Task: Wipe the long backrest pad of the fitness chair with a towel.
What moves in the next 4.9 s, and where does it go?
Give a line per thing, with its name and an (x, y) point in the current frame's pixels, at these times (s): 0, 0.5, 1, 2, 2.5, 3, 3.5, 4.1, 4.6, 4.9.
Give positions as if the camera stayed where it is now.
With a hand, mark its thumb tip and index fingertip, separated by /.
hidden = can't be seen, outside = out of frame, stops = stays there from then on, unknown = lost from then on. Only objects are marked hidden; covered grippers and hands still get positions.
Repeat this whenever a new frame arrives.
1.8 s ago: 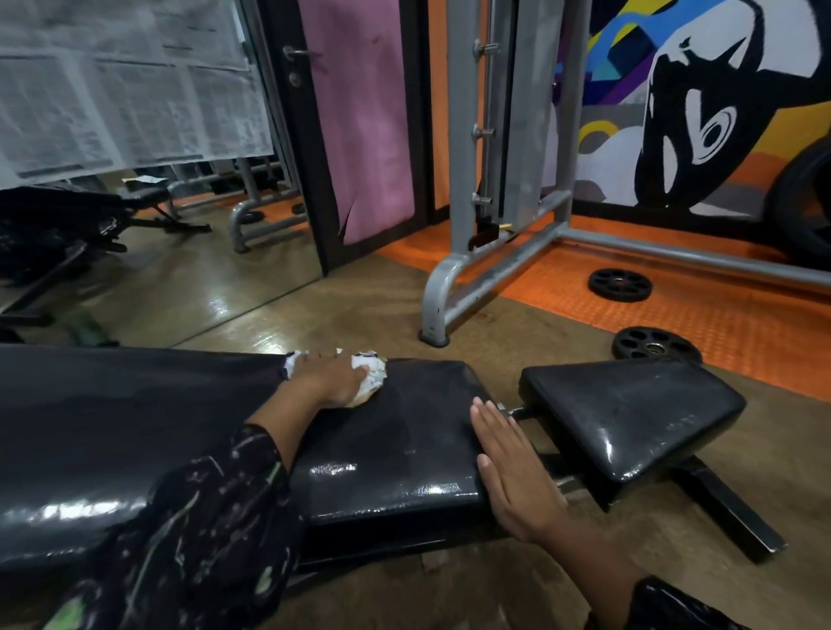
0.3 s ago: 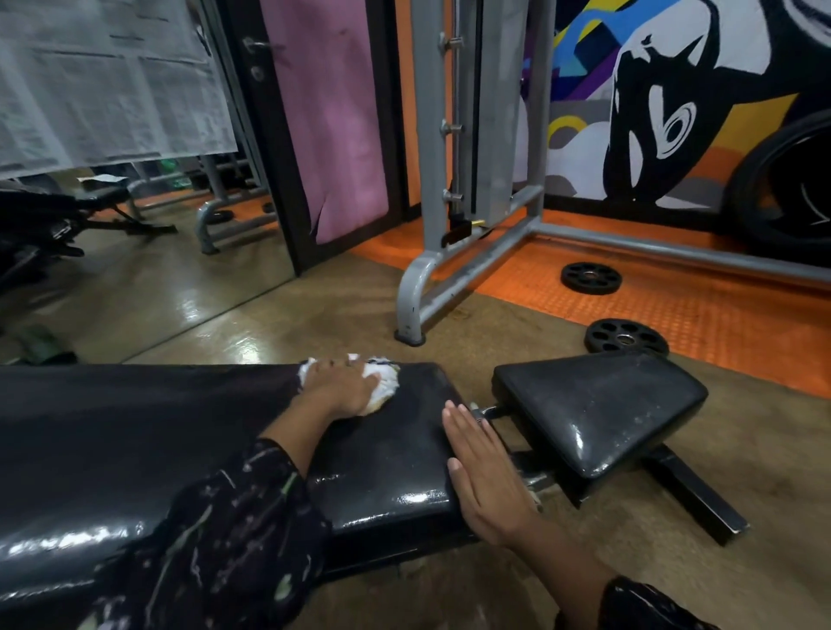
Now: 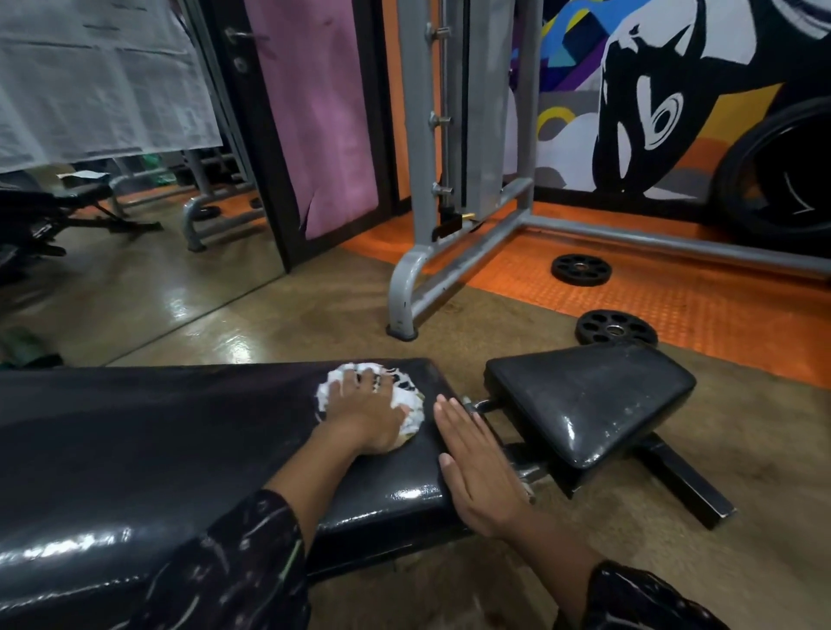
white patterned towel: (371, 403) (374, 394) (404, 402) (400, 376) (405, 375) (391, 382) (406, 380) (407, 377) (407, 379) (420, 402)
left hand: (403, 398)/(383, 366) (402, 393)/(390, 361) (431, 408)/(422, 371) (421, 378)/(414, 353) (426, 373)/(415, 351) (416, 381)/(406, 356) (433, 383)/(423, 361) (434, 379)/(426, 358) (435, 380)/(426, 358) (449, 413)/(453, 395)
right hand: (443, 450)/(439, 402) (449, 439)/(455, 389) (450, 440)/(453, 391) (449, 438)/(454, 390) (450, 438)/(452, 389) (451, 440)/(453, 393) (450, 440)/(452, 392) (450, 438)/(454, 390) (450, 438)/(454, 391) (455, 435)/(463, 387)

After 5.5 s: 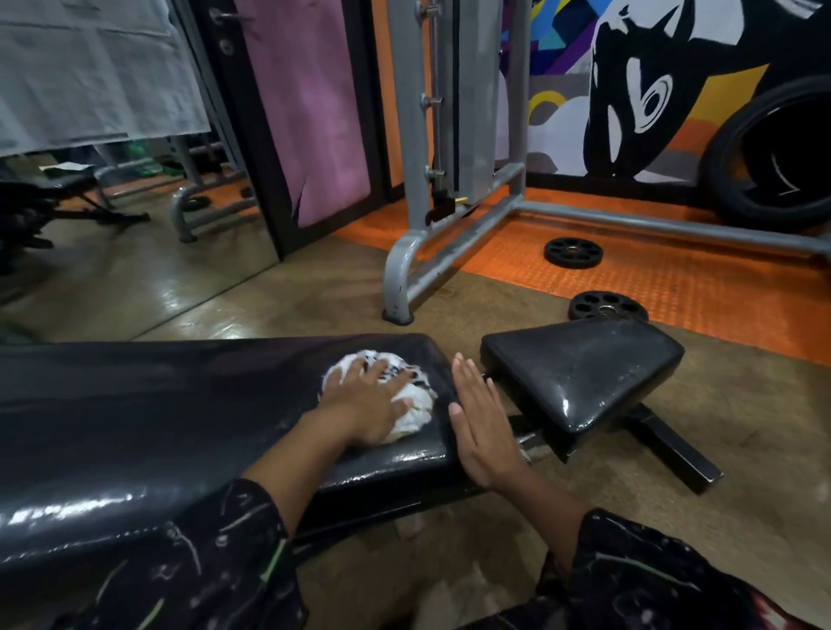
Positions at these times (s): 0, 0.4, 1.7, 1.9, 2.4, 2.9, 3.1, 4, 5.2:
white patterned towel: (380, 392) (394, 419) (377, 421) (402, 430) (431, 448) (431, 446) (445, 408) (459, 429) (423, 394)
left hand: (410, 400)/(411, 367) (426, 425)/(428, 387) (326, 398)/(327, 381) (346, 419)/(346, 403) (345, 437)/(347, 418) (351, 430)/(355, 405) stops
right hand: (454, 401)/(456, 358) (451, 402)/(453, 360) (360, 438)/(360, 386) (395, 450)/(379, 411) (426, 471)/(405, 429) (422, 466)/(402, 426) (438, 412)/(425, 386) (455, 429)/(438, 399) (399, 395)/(396, 369)

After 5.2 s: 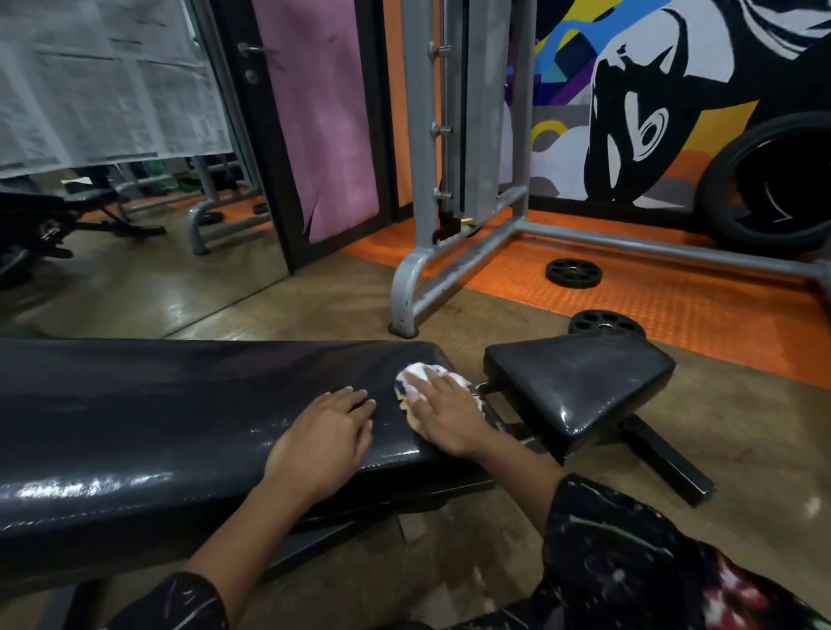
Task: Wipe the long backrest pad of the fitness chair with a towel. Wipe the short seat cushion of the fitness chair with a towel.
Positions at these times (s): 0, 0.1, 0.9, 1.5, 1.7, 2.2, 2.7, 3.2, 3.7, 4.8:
white patterned towel: (432, 394) (430, 418) (442, 388) (447, 391) (475, 411) (548, 439) (516, 336) (515, 348) (522, 352) (536, 366)
left hand: (369, 420)/(371, 402) (368, 422)/(369, 406) (367, 424)/(368, 407) (369, 424)/(368, 412) (382, 417)/(377, 415) (504, 382)/(513, 370) (498, 382)/(503, 369) (498, 388)/(502, 377) (498, 387)/(499, 384) (495, 388)/(480, 369)
right hand: (411, 393)/(407, 372) (416, 426)/(402, 398) (428, 381)/(423, 370) (437, 389)/(430, 368) (469, 403)/(461, 383) (534, 414)/(528, 425) (508, 346)/(498, 339) (495, 352)/(490, 341) (505, 364)/(497, 353) (521, 379)/(507, 369)

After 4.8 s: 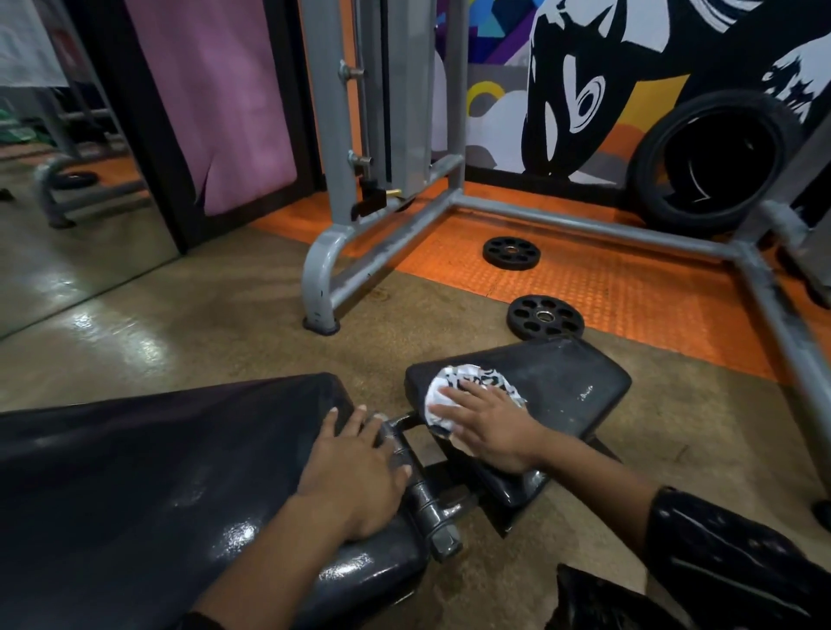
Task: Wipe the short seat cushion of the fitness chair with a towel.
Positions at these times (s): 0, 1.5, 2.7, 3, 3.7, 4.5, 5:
white patterned towel: (469, 400) (465, 391) (479, 366) (483, 391) (476, 403) (516, 407) (515, 416)
left hand: (408, 455)/(391, 417) (392, 451)/(369, 402) stops
right hand: (448, 424)/(431, 403) (450, 411)/(431, 392) (453, 374)/(443, 359) (468, 404)/(448, 385) (453, 423)/(435, 399) (486, 422)/(472, 396) (485, 434)/(469, 406)

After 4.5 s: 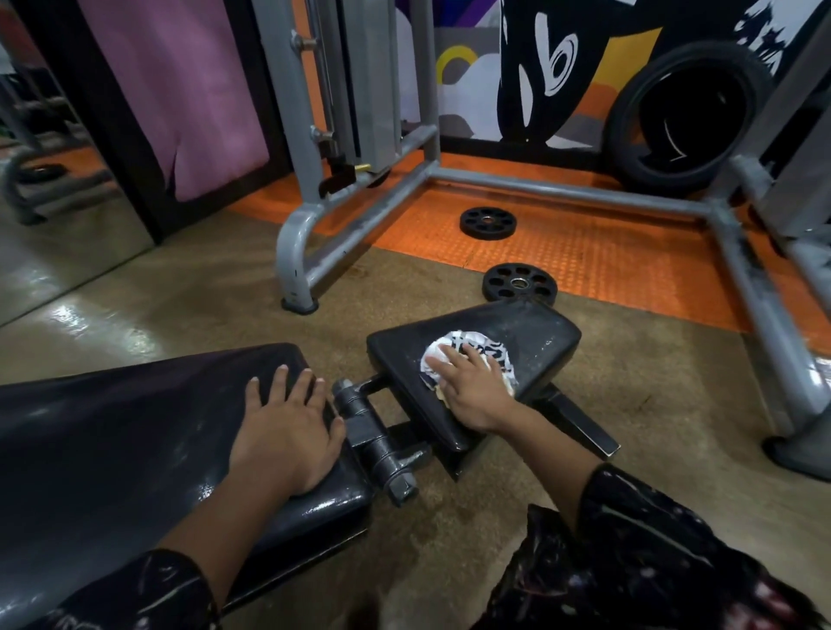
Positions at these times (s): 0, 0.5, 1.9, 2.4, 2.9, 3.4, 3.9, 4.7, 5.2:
white patterned towel: (467, 364) (465, 372) (507, 353) (517, 355) (520, 352) (520, 345) (532, 333) (532, 347) (534, 346)
left hand: (343, 409)/(322, 368) (344, 409)/(323, 367) (342, 408)/(322, 368) (343, 409)/(322, 369) (342, 410)/(321, 369) (451, 386)/(406, 356) (505, 431)/(423, 373) (494, 431)/(426, 370) (505, 416)/(438, 366)
right hand: (439, 379)/(427, 357) (436, 389)/(423, 366) (481, 367)/(472, 343) (492, 368)/(484, 345) (493, 365)/(487, 345) (494, 357)/(483, 336) (510, 340)/(500, 322) (517, 360)/(503, 338) (522, 363)/(507, 340)

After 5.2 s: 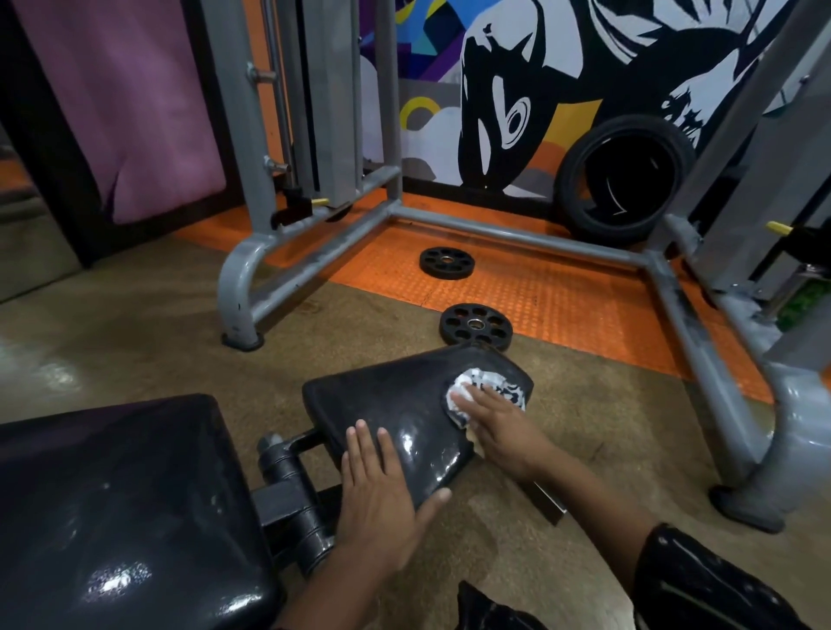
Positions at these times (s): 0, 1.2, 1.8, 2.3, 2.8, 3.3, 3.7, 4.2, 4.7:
white patterned towel: (484, 399) (496, 374) (481, 373) (489, 365) (492, 365) (489, 362) (486, 359) (479, 354) (476, 354)
left hand: (449, 485)/(378, 422) (444, 476)/(383, 407) stops
right hand: (471, 418)/(456, 391) (477, 381)/(468, 363) (458, 382)/(447, 364) (462, 370)/(453, 356) (468, 367)/(459, 352) (465, 363)/(454, 350) (473, 361)/(458, 355) (462, 356)/(450, 353) (457, 352)/(448, 349)

